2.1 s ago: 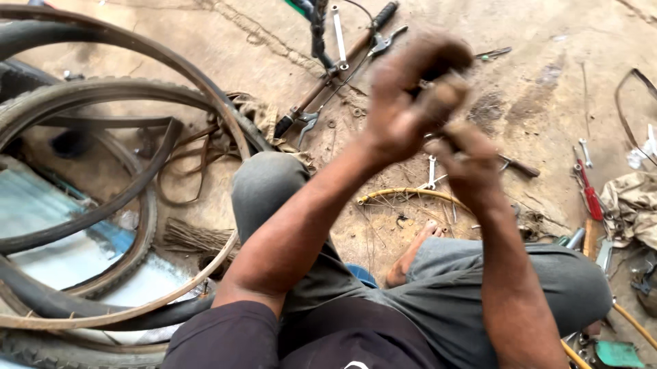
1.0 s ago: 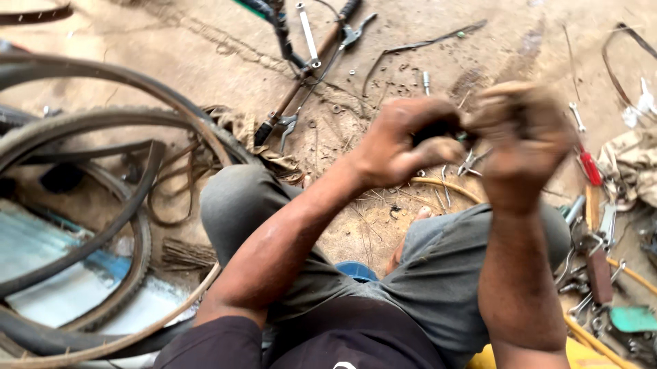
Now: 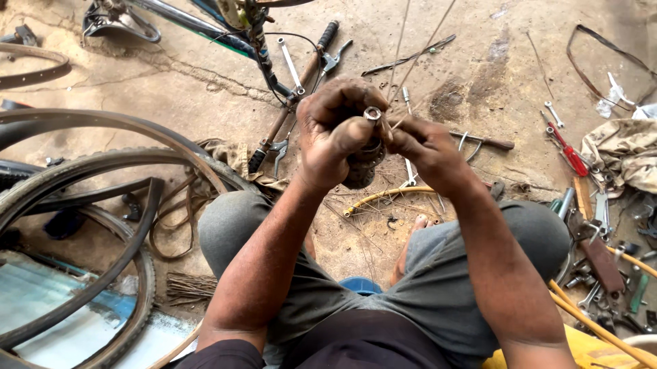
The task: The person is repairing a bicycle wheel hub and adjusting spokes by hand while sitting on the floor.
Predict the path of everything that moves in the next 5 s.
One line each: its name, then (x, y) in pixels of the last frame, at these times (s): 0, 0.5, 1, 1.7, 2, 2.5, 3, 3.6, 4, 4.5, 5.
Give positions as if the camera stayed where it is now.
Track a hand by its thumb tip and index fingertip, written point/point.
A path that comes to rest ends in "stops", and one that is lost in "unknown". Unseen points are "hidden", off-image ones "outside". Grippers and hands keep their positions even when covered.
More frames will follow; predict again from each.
dark metal bicycle wheel hub: (366, 149) (361, 125) (342, 123) (354, 127) (354, 128) (346, 128) (341, 125) (287, 131) (262, 121) (327, 112) (371, 118)
bunch of bent wire spokes: (408, 62) (452, 104) (449, 88) (396, 112) (442, 82) (436, 104) (414, 92) (375, 126) (346, 136) (401, 107) (475, 99)
left hand: (359, 126)/(376, 108) (351, 79)/(367, 77) (313, 61)/(338, 69) (336, 76)/(351, 81) (341, 76)/(356, 84) (354, 98)/(360, 98) (349, 95)/(351, 102) (280, 79)/(289, 91) (256, 76)/(260, 83) (327, 65)/(333, 81) (390, 87)/(378, 92)
right hand: (384, 136)/(383, 143) (412, 116)/(410, 108) (474, 88)/(481, 57) (377, 123)/(374, 126) (418, 103)/(426, 88) (399, 124)/(386, 147) (410, 114)/(400, 134) (442, 120)/(446, 108) (427, 149)/(430, 127) (393, 143)/(372, 131) (536, 48)/(506, 41)

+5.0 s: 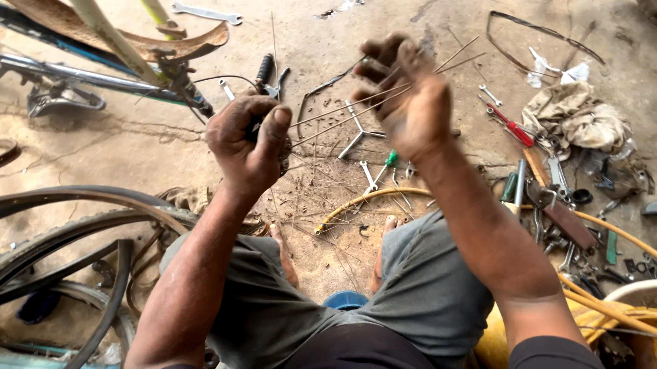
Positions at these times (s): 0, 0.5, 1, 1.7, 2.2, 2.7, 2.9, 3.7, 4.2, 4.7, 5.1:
dark metal bicycle wheel hub: (277, 138) (288, 161) (294, 164) (298, 151) (300, 151) (303, 151) (291, 141) (261, 141) (272, 152) (278, 146) (278, 144)
bunch of bent wire spokes: (375, 99) (309, 131) (332, 93) (335, 78) (321, 81) (299, 108) (292, 111) (300, 151) (307, 135) (312, 102) (312, 99)
left hand: (281, 108)/(279, 114) (279, 121)/(291, 131) (284, 135)/(292, 141) (288, 122)/(296, 126) (291, 127)/(301, 131) (291, 127)/(304, 131) (276, 118)/(292, 119) (228, 121)/(254, 118) (256, 120)/(267, 125) (281, 118)/(282, 118) (269, 116)/(275, 115)
right hand: (407, 45)/(382, 44) (323, 125)/(316, 118) (330, 85)/(319, 92) (337, 78)/(328, 88) (338, 77)/(332, 41) (295, 121)/(301, 117) (284, 124)/(286, 100) (292, 159)/(296, 147) (346, 92)/(344, 95) (311, 110)/(294, 87) (302, 111)/(305, 66)

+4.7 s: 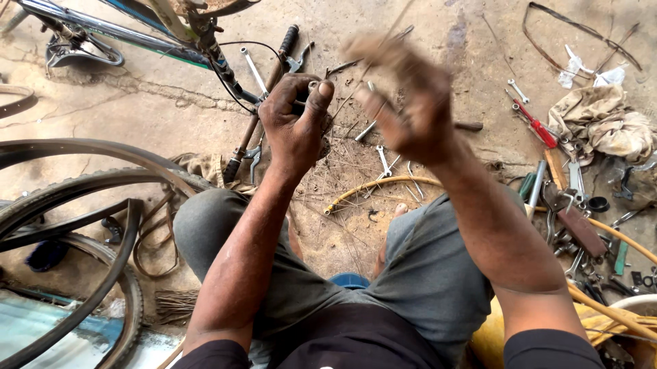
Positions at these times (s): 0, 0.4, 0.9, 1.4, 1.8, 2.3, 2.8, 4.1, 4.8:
dark metal bicycle wheel hub: (317, 118) (317, 116) (314, 118) (310, 122) (314, 123) (297, 126) (276, 124) (307, 127) (279, 123)
bunch of bent wire spokes: (364, 74) (359, 73) (354, 72) (315, 72) (323, 127) (312, 148) (224, 118) (331, 136) (329, 131)
left hand: (327, 88)/(323, 90) (314, 85)/(318, 85) (299, 87)/(321, 89) (287, 87)/(313, 92) (298, 91)/(318, 100) (277, 86)/(292, 100) (251, 79)/(267, 94) (268, 87)/(301, 101) (259, 92)/(281, 104)
right hand: (360, 83)/(351, 54) (353, 81)/(368, 32) (357, 54)/(346, 46) (330, 104)/(330, 79) (318, 119)/(320, 98) (320, 166)/(321, 159) (361, 157)/(346, 158) (337, 142)/(332, 141) (348, 138)/(356, 140)

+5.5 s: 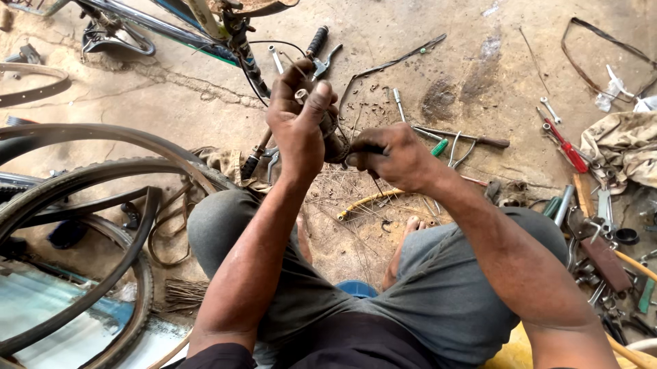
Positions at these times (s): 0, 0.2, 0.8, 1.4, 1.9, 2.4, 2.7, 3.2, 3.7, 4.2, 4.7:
dark metal bicycle wheel hub: (326, 131) (346, 137) (373, 138) (334, 157) (326, 143) (297, 135) (335, 139) (321, 162) (328, 152) (318, 169) (332, 176)
bunch of bent wire spokes: (364, 167) (358, 148) (392, 101) (418, 78) hidden hidden hidden hidden hidden hidden hidden
left hand: (320, 86)/(308, 66) (358, 106)/(358, 104) (401, 139)/(394, 142) (340, 115)/(341, 120) (316, 99)/(325, 111) (227, 116)/(258, 116) (296, 138)/(302, 132) (333, 168)/(322, 160) (352, 162)/(331, 139) (343, 173)/(329, 161) (347, 177)/(338, 161)
right hand: (351, 163)/(350, 159) (370, 137)/(366, 125) (390, 67)/(381, 70) (477, 28)/(471, 33) (372, 140)/(368, 100) (339, 154)/(339, 164) (375, 127)/(371, 141) (359, 147)/(351, 157) (339, 188)/(327, 187) (358, 185)/(352, 186) (358, 182)/(352, 180)

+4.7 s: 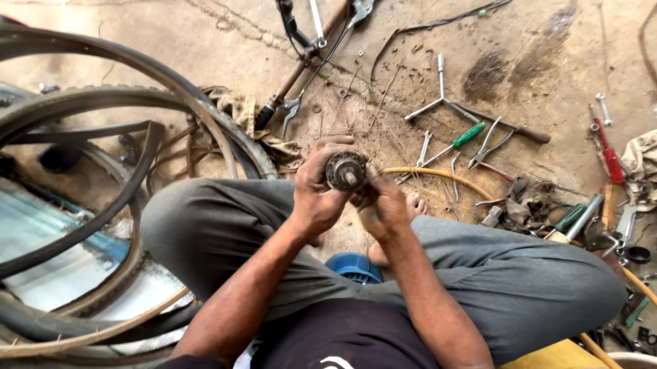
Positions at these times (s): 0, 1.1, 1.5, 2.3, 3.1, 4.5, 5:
dark metal bicycle wheel hub: (346, 171) (353, 179) (344, 168) (366, 176) (358, 165) (369, 155) (359, 147)
single thin wire spoke: hidden (449, 167) (424, 188) (468, 164) (465, 172) (467, 168) (449, 186)
left hand: (363, 175)/(357, 155) (374, 191)/(369, 172) (364, 177)/(361, 159) (378, 184)/(377, 165) (374, 173)/(361, 157) (372, 171)/(363, 147) (371, 162)/(348, 147)
right hand: (374, 167)/(367, 164) (395, 175)/(406, 168) (382, 187)/(391, 186) (404, 168)/(416, 163) (392, 173)/(402, 169) (405, 161)/(412, 157) (386, 174)/(394, 176)

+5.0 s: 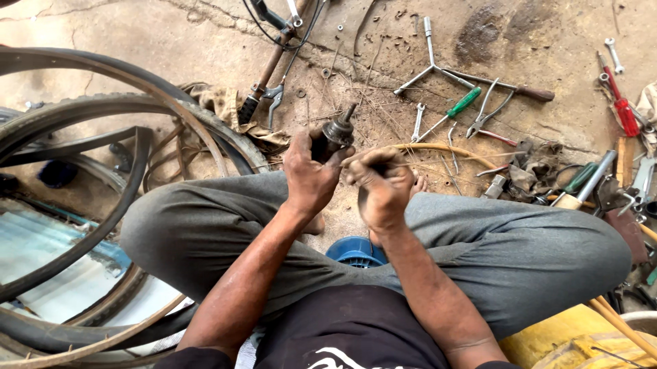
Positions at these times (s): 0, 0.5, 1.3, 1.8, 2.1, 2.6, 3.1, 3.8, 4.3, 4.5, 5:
dark metal bicycle wheel hub: (336, 134) (344, 138) (345, 138) (346, 144) (345, 145) (355, 149) (353, 148) (341, 139) (338, 139) (336, 134) (344, 148)
single thin wire spoke: (431, 164) (452, 160) (452, 176) (450, 142) (455, 148) (470, 140) (470, 124) (459, 165) (445, 167) (447, 161) (454, 163)
left hand: (351, 148)/(325, 136) (352, 153)/(336, 136) (343, 152)/(333, 135) (353, 160)/(340, 137) (347, 165)/(341, 137) (352, 171)/(353, 142) (345, 166)/(355, 139) (337, 155)/(342, 132) (336, 157)/(339, 132) (335, 155)/(336, 129) (343, 167)/(344, 136)
right hand: (365, 159)/(373, 161) (372, 155)/(383, 151) (357, 164)/(365, 166) (379, 152)/(389, 149) (381, 152)/(392, 147) (395, 137)/(406, 133) (393, 134)/(403, 128) (379, 153)/(389, 150) (372, 156)/(379, 155) (371, 156)/(380, 153) (385, 148)/(393, 146)

